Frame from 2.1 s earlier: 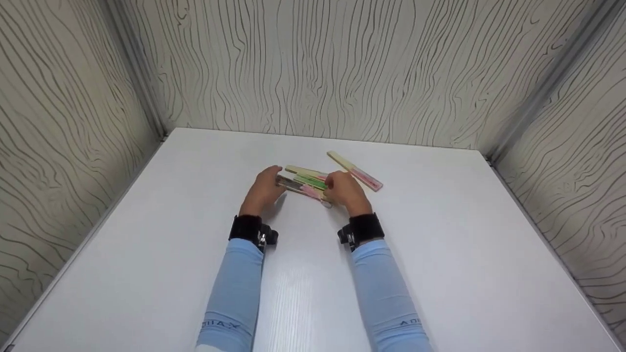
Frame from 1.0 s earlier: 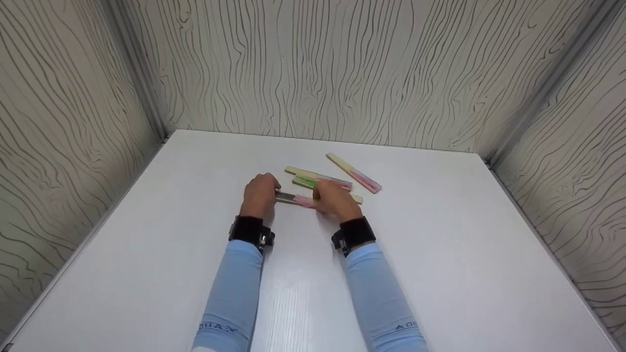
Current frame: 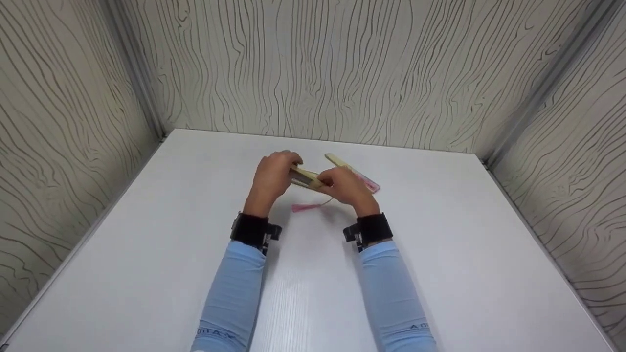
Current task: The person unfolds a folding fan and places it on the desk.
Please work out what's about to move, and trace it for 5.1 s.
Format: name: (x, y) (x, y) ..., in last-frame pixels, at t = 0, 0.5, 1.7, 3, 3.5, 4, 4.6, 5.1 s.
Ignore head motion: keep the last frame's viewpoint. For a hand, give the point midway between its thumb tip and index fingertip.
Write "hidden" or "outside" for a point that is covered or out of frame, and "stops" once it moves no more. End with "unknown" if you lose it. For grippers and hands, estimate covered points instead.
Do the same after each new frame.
white floral folding fan with pink tassel: (310, 180) (332, 146) (329, 153) (327, 150) (326, 148) (328, 145) (326, 137) (317, 125)
left hand: (303, 174) (332, 164) (331, 175) (325, 175) (322, 174) (321, 173) (317, 170) (302, 161)
right hand: (324, 196) (332, 168) (336, 174) (340, 175) (343, 175) (345, 174) (349, 170) (348, 164)

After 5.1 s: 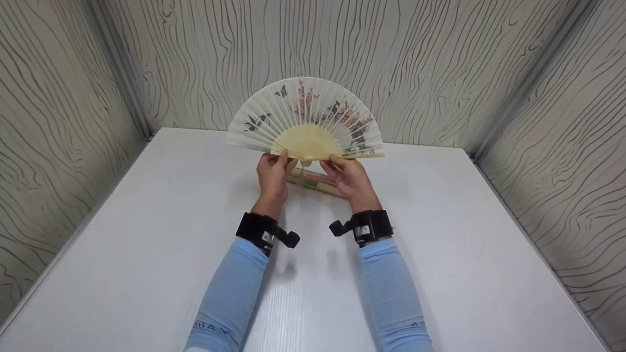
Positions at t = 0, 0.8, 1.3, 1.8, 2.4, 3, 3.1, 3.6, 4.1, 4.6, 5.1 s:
white floral folding fan with pink tassel: (307, 121) (267, 113) (204, 128) (218, 147) (221, 150) stops
left hand: (293, 157) (249, 142) (182, 143) (185, 162) (200, 170) (199, 174) (199, 174) (196, 175) (193, 173) (192, 173) (181, 155)
right hand: (339, 160) (328, 162) (262, 195) (259, 210) (263, 206) (267, 207) (269, 206) (255, 212) (246, 216) (247, 214) (258, 196)

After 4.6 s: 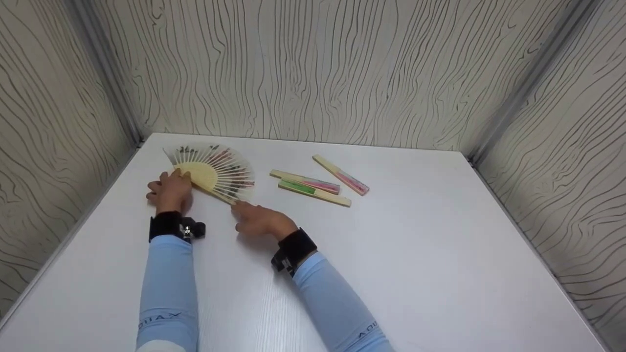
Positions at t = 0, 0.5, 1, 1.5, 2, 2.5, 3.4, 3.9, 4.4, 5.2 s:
pink folding fan: (305, 181) (305, 181) (305, 181) (305, 181) (305, 181) (319, 182) (348, 176) (371, 177) stops
pink and lavender folding fan: (340, 174) (340, 174) (340, 174) (340, 174) (340, 174) (340, 174) (360, 173) (381, 172) stops
left hand: (191, 180) (178, 164) (217, 125) (306, 184) (311, 203) (310, 207) (312, 205) (312, 206) (307, 199) (318, 213)
right hand: (243, 222) (251, 206) (346, 149) (342, 178) (329, 201) (340, 216) (360, 208) (373, 205) (330, 197) (329, 217)

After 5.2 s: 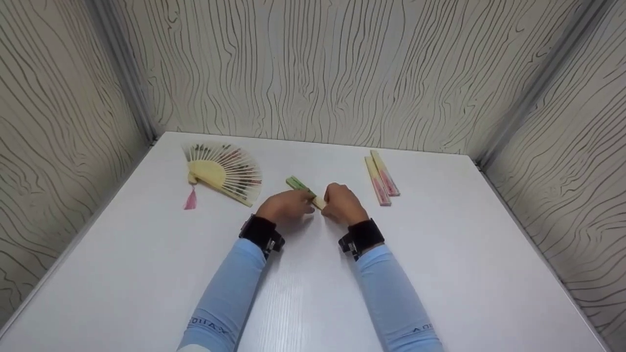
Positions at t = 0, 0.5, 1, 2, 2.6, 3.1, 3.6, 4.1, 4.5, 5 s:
green folding fan: (310, 195) (317, 173) (323, 150) (323, 151) (321, 147) (319, 139) (317, 132) (313, 120) (311, 110) (306, 111)
left hand: (322, 211) (321, 178) (332, 166) (328, 165) (322, 166) (312, 161) (305, 156) (294, 149) (288, 148) (300, 155)
right hand: (333, 216) (325, 200) (329, 178) (332, 165) (336, 164) (341, 160) (348, 156) (352, 153) (354, 151) (348, 154)

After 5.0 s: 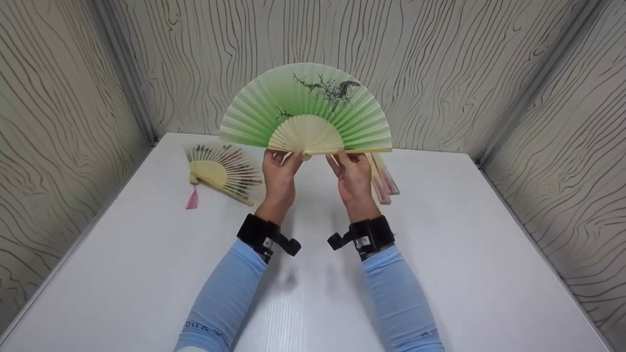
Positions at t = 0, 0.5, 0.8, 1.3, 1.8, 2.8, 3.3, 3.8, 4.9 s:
green folding fan: (306, 110) (285, 110) (278, 117) (293, 129) (305, 164) (305, 167) stops
left hand: (301, 154) (276, 147) (265, 147) (275, 148) (286, 169) (289, 177) (299, 183) (298, 187) (292, 176)
right hand: (349, 153) (348, 159) (344, 171) (340, 189) (335, 225) (328, 221) stops

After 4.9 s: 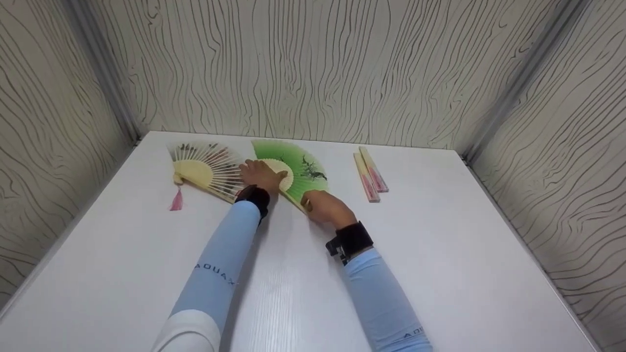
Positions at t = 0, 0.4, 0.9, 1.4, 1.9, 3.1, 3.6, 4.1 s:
pink folding fan: (366, 176) (366, 176) (366, 176) (359, 174) (355, 178) (352, 174) (324, 181) (296, 173)
left hand: (280, 175) (295, 157) (348, 167) (370, 192) (371, 198) (366, 179) (347, 179) (325, 186)
right hand: (314, 217) (339, 181) (386, 167) (379, 203) (376, 205) (371, 170) (345, 163) (329, 149)

